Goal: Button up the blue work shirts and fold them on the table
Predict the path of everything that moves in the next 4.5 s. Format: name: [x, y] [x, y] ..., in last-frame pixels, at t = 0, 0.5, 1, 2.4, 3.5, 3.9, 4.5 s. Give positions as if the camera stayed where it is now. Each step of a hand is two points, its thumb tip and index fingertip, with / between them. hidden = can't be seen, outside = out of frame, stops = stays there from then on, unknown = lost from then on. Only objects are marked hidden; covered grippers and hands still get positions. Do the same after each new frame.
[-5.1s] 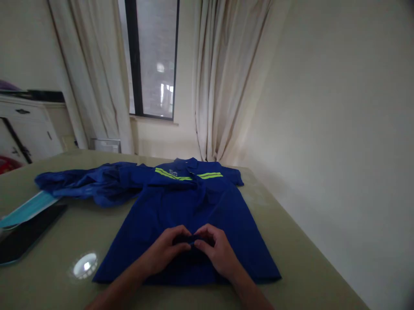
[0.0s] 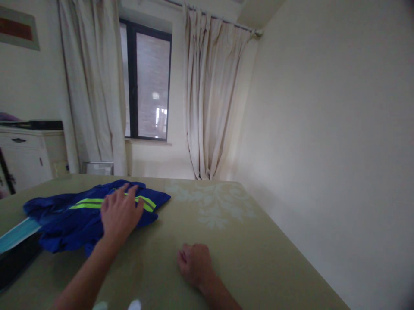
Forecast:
blue work shirt with neon stripes: [103, 219] [106, 225] [163, 272] [201, 299] [207, 221] [205, 247] [204, 250]
left hand: [142, 198]/[138, 188] [140, 212]/[141, 213] [153, 213]/[152, 206] [137, 226]/[139, 218] [174, 223]/[179, 224] [166, 235]/[170, 250] [146, 201]/[148, 198]
right hand: [180, 253]/[183, 257] [185, 236]/[186, 245] [197, 240]/[204, 219] [301, 249]/[307, 251] [226, 249]/[232, 226] [250, 210]/[253, 199] [253, 298]/[242, 261]

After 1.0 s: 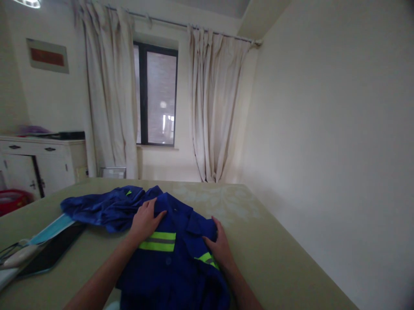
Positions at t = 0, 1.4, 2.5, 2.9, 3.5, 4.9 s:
blue work shirt with neon stripes: [175, 263] [208, 265] [213, 219] [211, 241] [211, 245] [192, 229]
left hand: [165, 210]/[163, 205] [156, 214]/[157, 209] [183, 221]/[187, 222] [177, 227]/[181, 242] [158, 200]/[160, 198] [228, 267]/[232, 253]
right hand: [204, 236]/[210, 218] [291, 234]/[295, 234] [231, 246]/[237, 225] [252, 208]/[255, 199] [257, 291]/[246, 257] [218, 191]/[218, 192]

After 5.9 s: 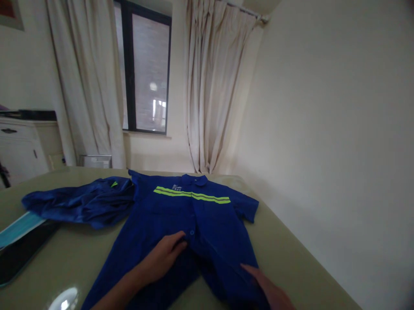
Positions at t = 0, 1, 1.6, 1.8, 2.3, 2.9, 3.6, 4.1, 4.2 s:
blue work shirt with neon stripes: [190, 227] [189, 237] [192, 213] [193, 209] [191, 212] stops
left hand: [185, 243]/[190, 242] [191, 279]/[198, 271] [194, 222]/[192, 209] [188, 212]/[191, 210] [195, 266]/[197, 241] [197, 253]/[202, 254] [200, 272]/[202, 274] [198, 283]/[202, 283] [202, 295]/[204, 290]

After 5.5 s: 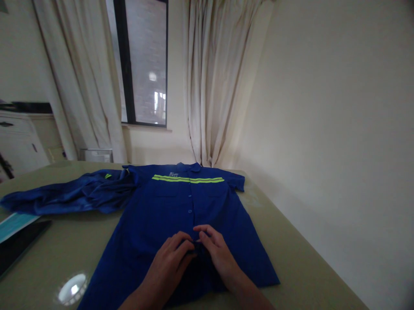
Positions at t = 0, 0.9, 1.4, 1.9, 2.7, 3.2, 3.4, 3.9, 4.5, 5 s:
left hand: [191, 251]/[195, 252] [184, 252]/[184, 250] [190, 247]/[188, 249] [191, 250]/[192, 243] [190, 241]/[188, 251] [186, 240]/[185, 244] [185, 247]/[185, 245] [189, 249]/[187, 246] [187, 263]/[187, 253] [189, 253]/[187, 247]
right hand: [199, 233]/[194, 232] [193, 243]/[195, 247] [195, 250]/[193, 248] [196, 251]/[192, 251] [187, 248]/[194, 249] [188, 248]/[192, 253] [190, 249]/[192, 252] [192, 251]/[193, 248] [194, 259]/[195, 255] [193, 253]/[188, 252]

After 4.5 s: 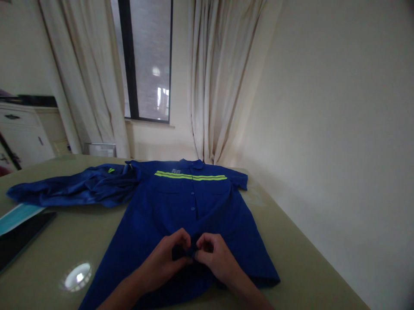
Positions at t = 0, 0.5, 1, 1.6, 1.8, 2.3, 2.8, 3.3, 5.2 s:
left hand: [189, 259]/[189, 249] [191, 249]/[189, 243] [186, 256]/[193, 246] [201, 272]/[205, 271] [202, 282]/[202, 282] [205, 283]/[199, 292] [194, 243]/[195, 244] [194, 240]/[195, 242] unknown
right hand: [196, 255]/[197, 251] [195, 250]/[190, 248] [192, 252]/[194, 251] [194, 247]/[193, 231] [196, 239]/[202, 244] [201, 256]/[205, 238] [201, 236]/[207, 242] [193, 247]/[199, 247] [203, 234]/[202, 236]

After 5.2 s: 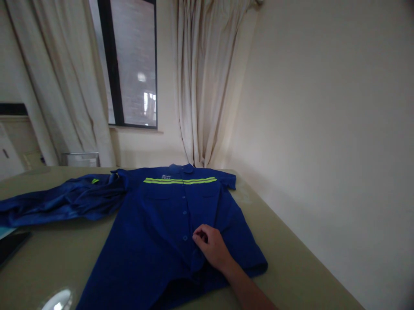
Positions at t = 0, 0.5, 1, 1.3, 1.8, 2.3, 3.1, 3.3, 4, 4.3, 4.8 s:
right hand: [194, 236]/[193, 238] [195, 236]/[193, 238] [193, 239]/[194, 232] [202, 246]/[196, 234] [203, 221]/[206, 217] [199, 252]/[197, 229] [196, 246]/[194, 243] [199, 239]/[197, 238] [190, 238]/[192, 237] [189, 237]/[192, 240] [190, 235]/[192, 241]

